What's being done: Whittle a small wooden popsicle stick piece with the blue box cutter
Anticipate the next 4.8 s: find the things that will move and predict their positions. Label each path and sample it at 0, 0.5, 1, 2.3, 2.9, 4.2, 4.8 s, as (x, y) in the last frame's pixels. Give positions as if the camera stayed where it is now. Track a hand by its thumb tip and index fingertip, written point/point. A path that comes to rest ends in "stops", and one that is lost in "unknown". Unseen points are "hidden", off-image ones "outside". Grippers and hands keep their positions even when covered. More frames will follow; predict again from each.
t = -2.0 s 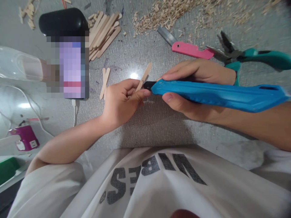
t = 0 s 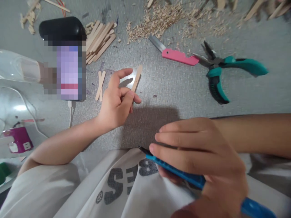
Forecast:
blue box cutter: (193, 180) (208, 194) (257, 83) (202, 85) (177, 105) (176, 113) (177, 114)
wooden popsicle stick: (136, 82) (147, 104) (149, 109) (137, 95) (139, 95) stops
left hand: (132, 92)/(131, 74) (141, 114)/(144, 115) (142, 110)/(145, 107) (136, 130)/(146, 102) (136, 129)/(147, 101) (140, 129)/(147, 99) (139, 128)/(147, 99)
right hand: (151, 145)/(152, 144) (184, 189)/(176, 206) (220, 94)/(175, 80) (154, 89)/(170, 82) (143, 105)/(148, 100) (145, 104)/(147, 103) (144, 105)/(147, 103)

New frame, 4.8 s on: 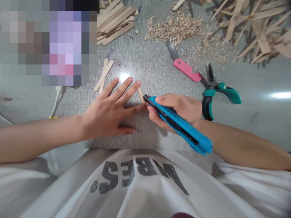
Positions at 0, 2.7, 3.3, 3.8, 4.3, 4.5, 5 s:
blue box cutter: (176, 122) (186, 100) (180, 113) (176, 122) (190, 109) (195, 100) (196, 100)
right hand: (146, 107)/(149, 105) (153, 106)/(156, 93) unknown

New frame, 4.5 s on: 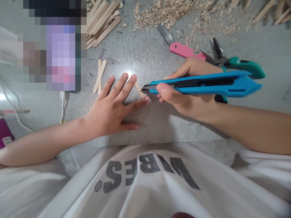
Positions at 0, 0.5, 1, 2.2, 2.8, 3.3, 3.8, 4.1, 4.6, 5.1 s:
blue box cutter: (198, 85) (198, 84) (192, 97) (196, 84) (198, 82) (193, 91) (192, 95) (190, 97) (181, 109) hidden
right hand: (151, 88)/(161, 94) (153, 84)/(163, 92) (155, 93)/(164, 95) (150, 86)/(168, 87) (152, 82)/(166, 84) (156, 85)/(163, 89) (159, 89)/(166, 91) (158, 91)/(164, 93) (150, 100)/(155, 101) unknown

